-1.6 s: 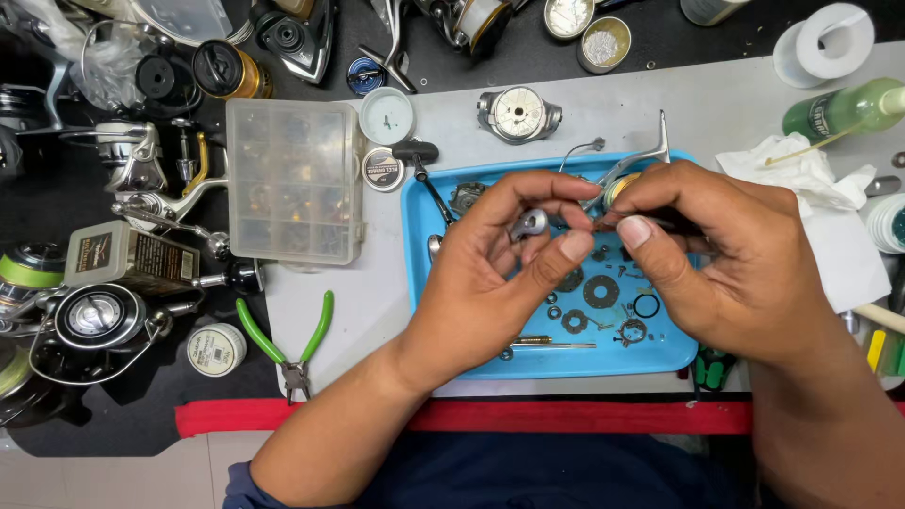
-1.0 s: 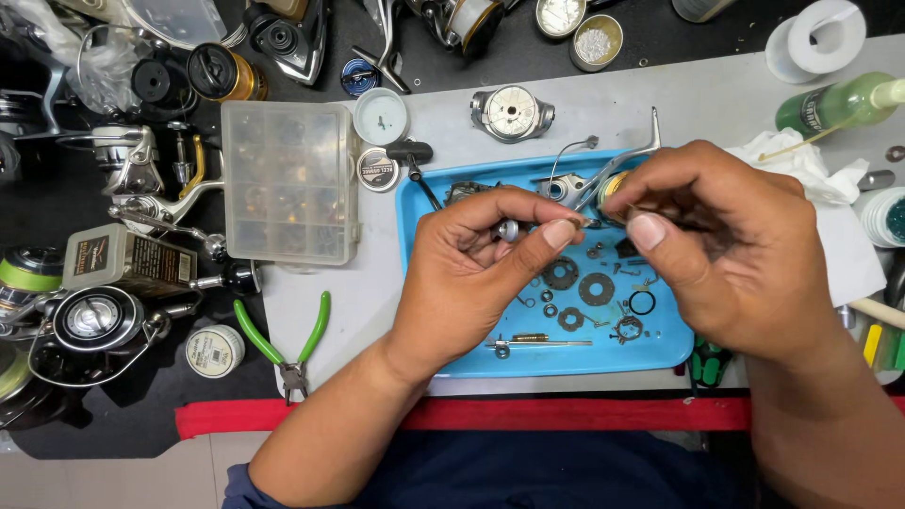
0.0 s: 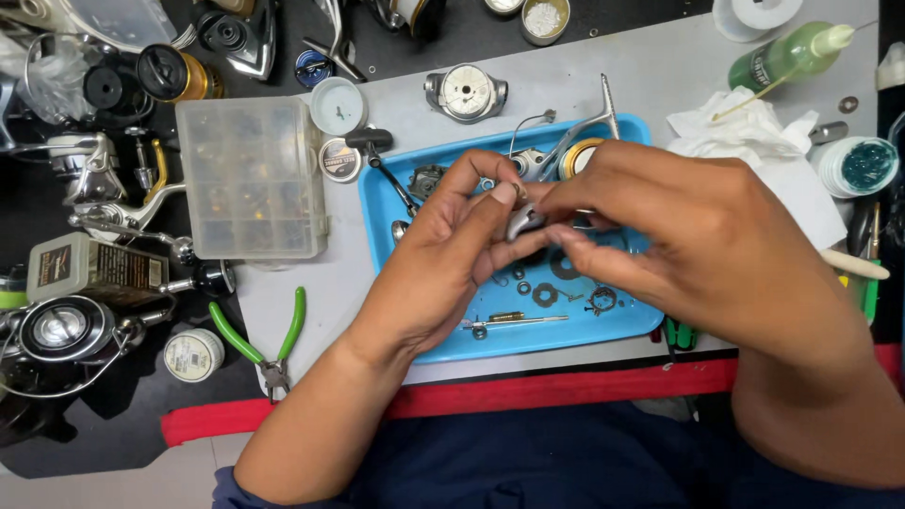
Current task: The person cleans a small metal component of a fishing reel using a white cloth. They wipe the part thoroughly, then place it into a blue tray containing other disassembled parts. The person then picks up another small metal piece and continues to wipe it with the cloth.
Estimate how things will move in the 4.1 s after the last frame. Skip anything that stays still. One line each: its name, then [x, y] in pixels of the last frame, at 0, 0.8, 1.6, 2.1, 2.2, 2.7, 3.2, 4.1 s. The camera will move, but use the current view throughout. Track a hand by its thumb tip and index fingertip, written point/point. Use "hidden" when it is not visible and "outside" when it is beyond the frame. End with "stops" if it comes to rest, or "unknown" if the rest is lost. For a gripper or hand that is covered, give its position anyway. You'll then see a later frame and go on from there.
tiny metal reel part: [516, 188] [457, 159] [541, 214] [568, 237] [561, 234] [498, 205] hidden hidden
curved silver bail arm piece: [523, 221] [547, 223] hidden hidden hidden hidden hidden hidden
metal tweezers: [620, 160] [603, 236] [716, 201] [800, 202] [831, 246] [679, 278] [540, 307] hidden
crumpled white wiping cloth: [707, 139] [707, 139] [707, 139] [707, 139] [736, 215] [494, 180] [501, 175] [533, 224]
left hand: [510, 191]/[516, 192] [441, 158]/[457, 155] [532, 215]/[530, 211] [557, 244]/[560, 240] [547, 237]/[547, 234] [494, 205]/[489, 203] [494, 188]/[501, 182] [510, 231]/[504, 227]
right hand: [560, 240]/[543, 204] [557, 240]/[582, 233] [639, 202]/[647, 184] [756, 193]/[774, 184] [773, 204]/[783, 204] [513, 218]/[499, 172] [498, 216]/[498, 216] [528, 219]/[533, 209]

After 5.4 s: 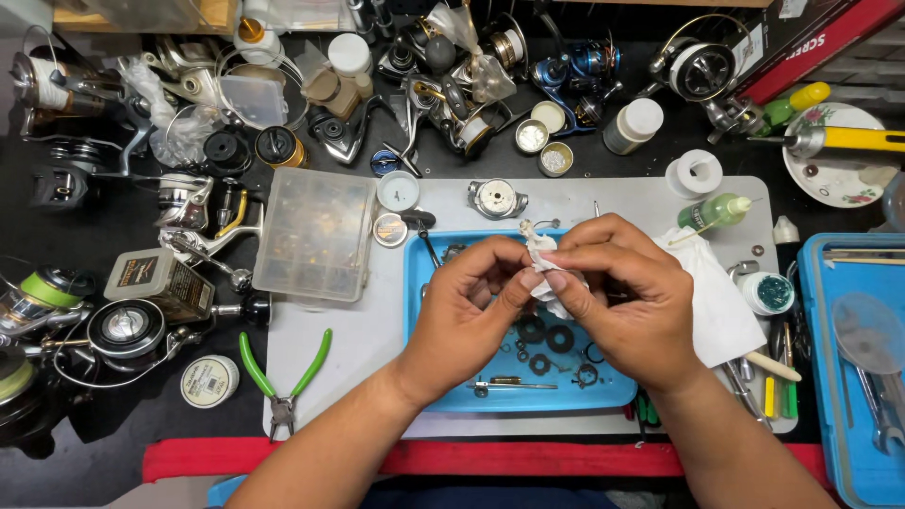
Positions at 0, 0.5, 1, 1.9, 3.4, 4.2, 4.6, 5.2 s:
tiny metal reel part: hidden hidden hidden hidden hidden hidden [540, 282] [586, 336]
metal tweezers: hidden hidden hidden hidden hidden [586, 350] [658, 319] hidden
crumpled white wiping cloth: [544, 269] [552, 280] [543, 277] [541, 278] [548, 266] [540, 263] [590, 271] [685, 312]
left hand: [539, 275]/[537, 276] [532, 275]/[533, 281] [526, 267]/[532, 270] [532, 269]/[535, 280] [535, 267]/[541, 269] [525, 264]/[535, 260] [534, 276]/[535, 280] [559, 293]/[540, 300]
right hand: [550, 275]/[546, 256] [559, 272]/[554, 263] [552, 281]/[549, 252] [547, 283]/[547, 259] [560, 260]/[553, 262] [545, 284]/[542, 282] [610, 262]/[611, 258] [704, 315]/[699, 296]

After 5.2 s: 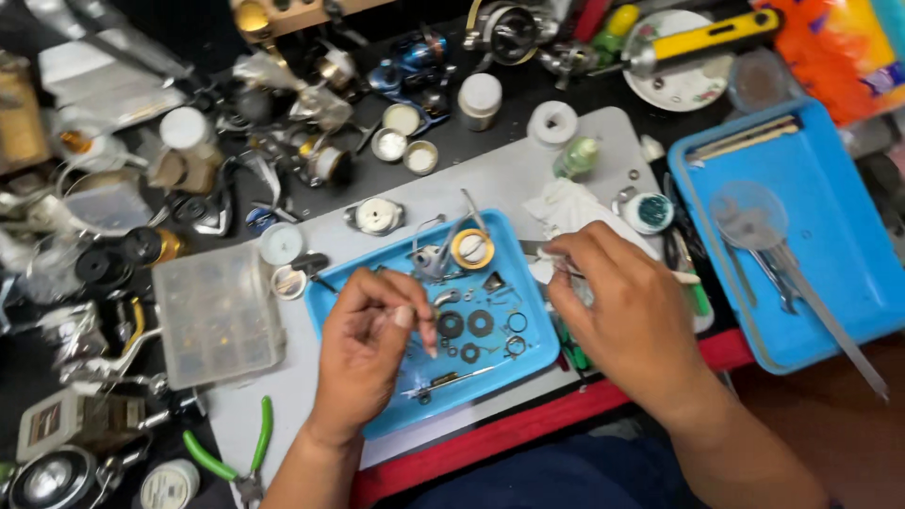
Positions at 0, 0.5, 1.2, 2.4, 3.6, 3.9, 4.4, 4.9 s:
tiny metal reel part: [453, 334] [504, 355] [588, 380] [442, 501] hidden hidden hidden hidden
crumpled white wiping cloth: [554, 269] [586, 283] [579, 289] stops
small dark sandpaper strip: hidden hidden hidden [517, 218] outside outside outside outside
left hand: [409, 307]/[398, 318] [495, 354]/[479, 348] [580, 372]/[589, 371] [431, 501]/[395, 457] outside outside outside outside
right hand: [562, 270]/[552, 254] [618, 333]/[607, 291] [683, 340]/[671, 329] [525, 228]/[521, 220] outside outside outside outside

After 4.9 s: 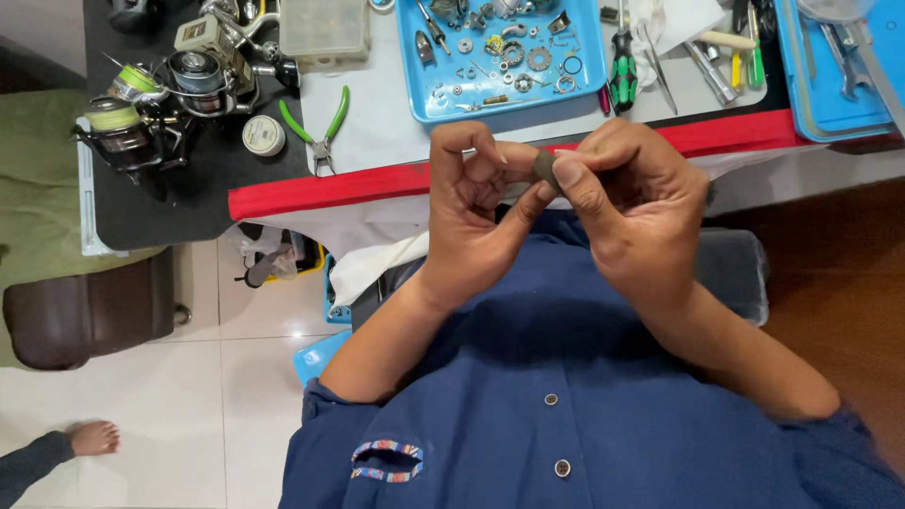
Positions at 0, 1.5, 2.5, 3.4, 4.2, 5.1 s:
small dark sandpaper strip: [547, 168] [569, 160] [537, 156] [528, 146] stops
left hand: [553, 188]/[495, 161] [524, 169]/[498, 124] [535, 175]/[489, 147] [522, 159]/[474, 137] [523, 155]/[471, 128] [530, 162]/[484, 132]
right hand: [563, 162]/[581, 176] [590, 159]/[569, 148] [549, 176]/[544, 153] [545, 179]/[534, 143] [539, 179]/[533, 146] [545, 166]/[533, 138]

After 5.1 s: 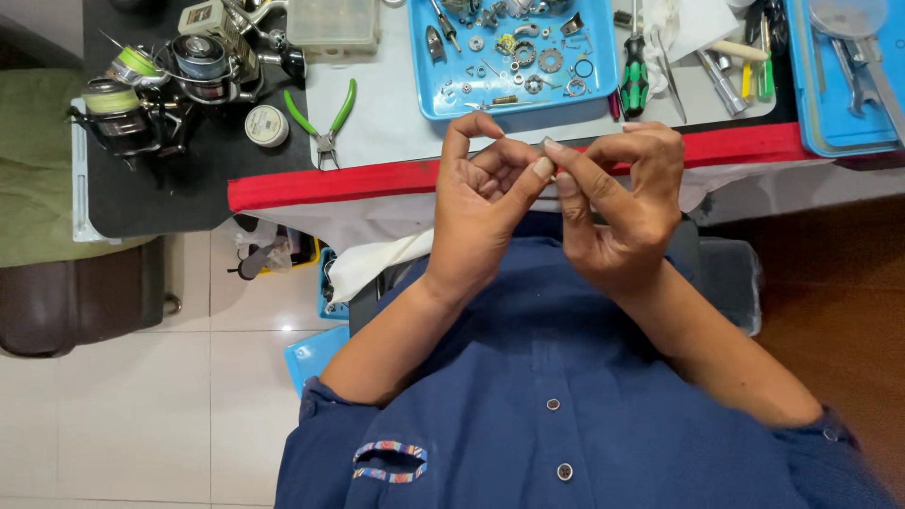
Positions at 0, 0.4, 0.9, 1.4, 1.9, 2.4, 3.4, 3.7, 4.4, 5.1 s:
left hand: [546, 165]/[500, 131] [539, 161]/[493, 128] [534, 152]/[485, 117] [532, 152]/[488, 111] [538, 157]/[493, 114] [534, 155]/[490, 112] [524, 152]/[527, 137] [530, 159]/[522, 135] [547, 162]/[507, 135] [546, 164]/[500, 137]
right hand: [563, 169]/[552, 140] [565, 172]/[551, 144] [554, 179]/[548, 147] [551, 183]/[545, 150] [554, 180]/[548, 145] [558, 178]/[552, 143] [582, 178]/[573, 144] [567, 181]/[563, 150] [555, 181]/[555, 141] [561, 180]/[555, 147]

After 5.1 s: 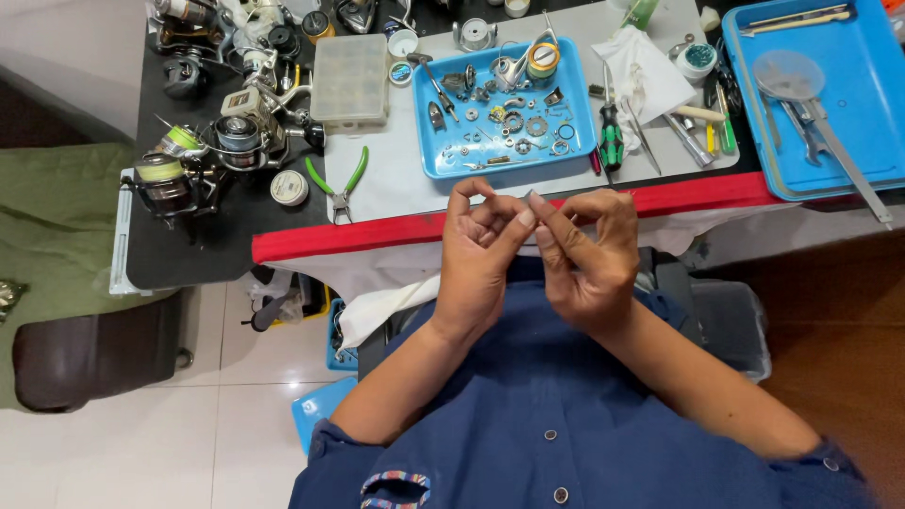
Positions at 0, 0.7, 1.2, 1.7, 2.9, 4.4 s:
small dark sandpaper strip: [529, 198] [539, 201] [529, 205] [551, 192] [540, 231] [537, 232]
right hand: [541, 226]/[534, 199] [557, 227]/[544, 198] [544, 231]/[533, 203] [566, 203]/[558, 172] [536, 221]/[548, 212] [536, 219]/[545, 211]

